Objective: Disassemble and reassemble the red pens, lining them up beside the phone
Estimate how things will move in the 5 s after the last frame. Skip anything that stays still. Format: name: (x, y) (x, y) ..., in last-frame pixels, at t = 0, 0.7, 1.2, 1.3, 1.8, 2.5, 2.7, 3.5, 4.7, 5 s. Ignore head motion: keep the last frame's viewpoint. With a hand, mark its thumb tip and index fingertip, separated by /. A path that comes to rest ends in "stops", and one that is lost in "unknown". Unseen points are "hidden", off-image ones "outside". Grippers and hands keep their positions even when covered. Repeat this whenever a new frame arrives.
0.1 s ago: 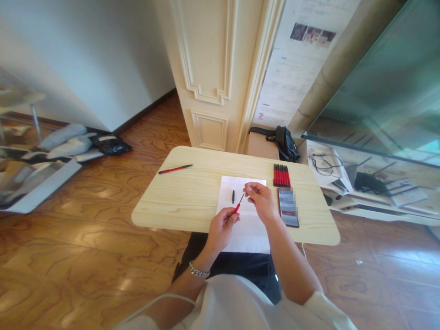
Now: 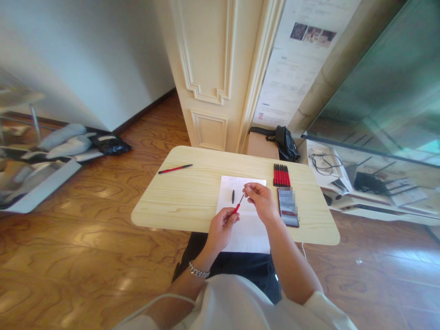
black pen tip section: (233, 196) (234, 194) (251, 183) (250, 184) (245, 192) (247, 199) (248, 198) (246, 198) (245, 197) (224, 192)
left hand: (237, 215)/(238, 212) (232, 216)/(232, 212) (236, 216)/(236, 212) (237, 216)/(237, 212) (237, 215)/(237, 212) (240, 217)/(243, 217) (243, 217)/(241, 213) (243, 216)/(244, 216) (244, 214)/(245, 213) (239, 206)/(239, 205)
right hand: (248, 189)/(245, 187) (233, 194)/(236, 195) (254, 182)/(253, 182) (254, 183)/(253, 182) (247, 191)/(247, 189) (250, 199)/(249, 198) (246, 199)/(246, 198) (249, 197)/(245, 196) (252, 198)/(246, 195) (247, 214)/(247, 210)

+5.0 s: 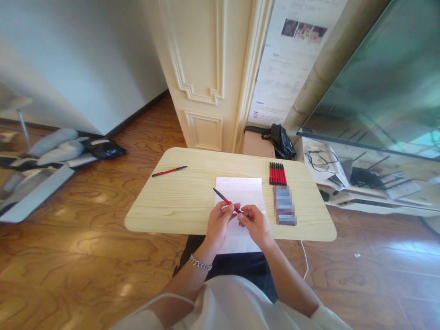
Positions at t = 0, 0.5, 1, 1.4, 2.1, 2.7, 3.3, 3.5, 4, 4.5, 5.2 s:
red pen: (230, 204) (266, 204) (270, 203) (274, 202) (267, 180) (268, 184) (269, 182) (277, 183) (282, 194) (273, 200) (292, 191)
black pen tip section: (218, 193) (258, 215) (261, 213) (265, 213) (255, 178) (256, 183) (258, 182) (266, 190) (270, 202) (259, 198) (288, 179)
left hand: (234, 207)/(234, 206) (244, 219)/(241, 212) (241, 215)/(240, 209) (248, 198)/(250, 192) (250, 198)/(251, 189) (251, 198)/(251, 189) (250, 198)/(251, 189) (250, 198)/(251, 189) (256, 211)/(257, 207) (261, 200)/(265, 204) (271, 203)/(270, 199)
right hand: (242, 214)/(243, 210) (280, 189)/(273, 191) (283, 185)/(276, 191) (286, 186)/(282, 192) (272, 176)/(265, 180) (258, 183)/(257, 184) (264, 180)/(262, 183) (271, 179)/(269, 179) (301, 182)/(286, 190) (286, 203)/(280, 199) (292, 193)/(290, 189)

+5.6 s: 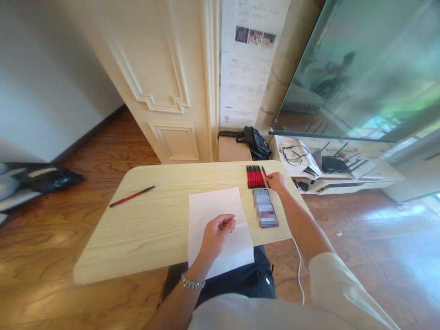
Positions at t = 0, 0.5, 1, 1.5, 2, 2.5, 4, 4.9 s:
red pen: (131, 196) (131, 196) (131, 196) (127, 199) (141, 203) (211, 220) (212, 225) (218, 241)
black pen tip section: (148, 189) (148, 189) (148, 189) (146, 191) (152, 189) (216, 205) (213, 205) (220, 218)
left hand: (234, 222)/(235, 218) (232, 224)/(233, 221) (202, 219)/(204, 214) (129, 203)/(127, 197) (144, 204)/(144, 204) (214, 219)/(213, 220) (209, 223)/(213, 221) (220, 228)/(224, 234)
right hand: (266, 178)/(267, 178) (264, 178)/(266, 177) (263, 178)/(262, 177) (220, 226)/(218, 214) (221, 213)/(220, 204) (233, 219)/(231, 213) (212, 206)/(212, 212) (221, 208)/(215, 211)

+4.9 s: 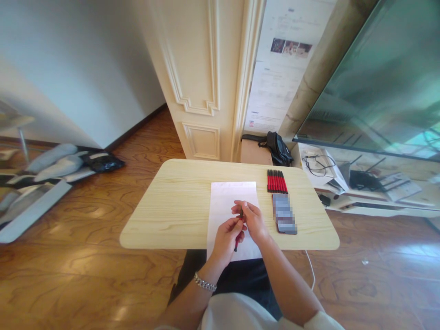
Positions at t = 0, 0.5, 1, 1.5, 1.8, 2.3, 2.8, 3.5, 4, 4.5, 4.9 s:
red pen: (239, 233) (238, 231) (237, 231) (238, 232) (237, 233) (233, 240) (219, 242) (229, 242) (226, 242) (232, 241) (228, 240)
black pen tip section: (241, 213) (241, 210) (241, 211) (241, 209) (241, 210) (241, 200) (229, 202) (230, 206) stops
thin ink refill: hidden hidden hidden hidden hidden (238, 214) (222, 215) (233, 217) (230, 214) (243, 201) (238, 205)
left hand: (242, 221)/(244, 228) (241, 220)/(245, 225) (241, 220)/(245, 222) (240, 221)/(245, 220) (241, 221)/(244, 218) (238, 225)/(241, 222) (225, 226)/(228, 223) (234, 227)/(236, 225) (231, 226)/(233, 224) (237, 226)/(240, 223) (233, 226)/(235, 223)
right hand: (245, 203)/(238, 206) (245, 204)/(241, 205) (244, 204)/(241, 205) (244, 205)/(239, 205) (244, 207)/(240, 207) (245, 195)/(240, 194) (228, 203)/(230, 204) (239, 198)/(239, 204) (236, 202)/(238, 207) (244, 200)/(242, 204) (238, 203)/(241, 209)

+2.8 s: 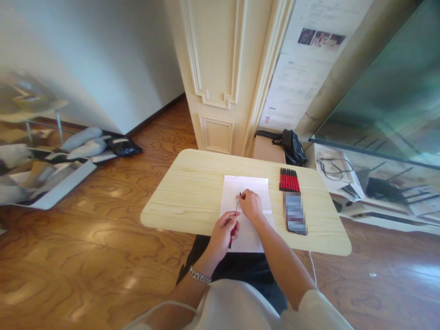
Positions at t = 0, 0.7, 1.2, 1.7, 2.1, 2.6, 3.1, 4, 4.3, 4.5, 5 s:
red pen: (232, 231) (240, 232) (238, 231) (243, 231) (240, 231) (244, 227) (246, 227) (246, 223) (249, 220) (251, 213) (258, 201)
thin ink refill: (236, 206) (248, 209) (245, 206) (258, 195) (250, 198) stops
left hand: (237, 217)/(239, 215) (245, 219)/(247, 217) (243, 218)/(244, 217) (248, 219)/(251, 216) (245, 218)/(246, 216) (247, 213)/(244, 215) (249, 215)/(245, 217) (247, 214)/(247, 214) (250, 214)/(250, 213) (250, 213)/(249, 210) (246, 217)/(246, 215)
right hand: (239, 196)/(241, 198) (251, 192)/(250, 198) (247, 196)/(249, 201) (256, 194)/(254, 199) (249, 197)/(252, 204) (251, 208)/(244, 210) (252, 209)/(246, 210) (257, 205)/(256, 206) (250, 221)/(250, 217) (254, 212)/(254, 209) (258, 199)/(258, 198)

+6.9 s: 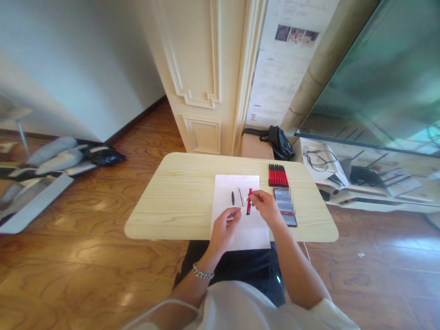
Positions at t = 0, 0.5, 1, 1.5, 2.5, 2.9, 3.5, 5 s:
red pen: (249, 202) (234, 212) (234, 211) (238, 213) (235, 213) (236, 213) (236, 213) (228, 214)
thin ink refill: (241, 197) (241, 197) (241, 197) (241, 197) (240, 193) (248, 190) (241, 200) (229, 201)
left hand: (241, 215)/(242, 211) (236, 213)/(238, 215) (235, 213)/(237, 214) (239, 214)/(240, 211) (237, 215)/(239, 210) (238, 215)/(238, 210) (238, 216)/(239, 211) (230, 216)/(230, 212)
right hand: (251, 196)/(249, 197) (247, 201)/(244, 199) (246, 199)/(244, 199) (244, 203)/(241, 201) (241, 194)/(243, 196) (249, 189)/(247, 186) (242, 204)/(239, 204) (233, 196)/(234, 194)

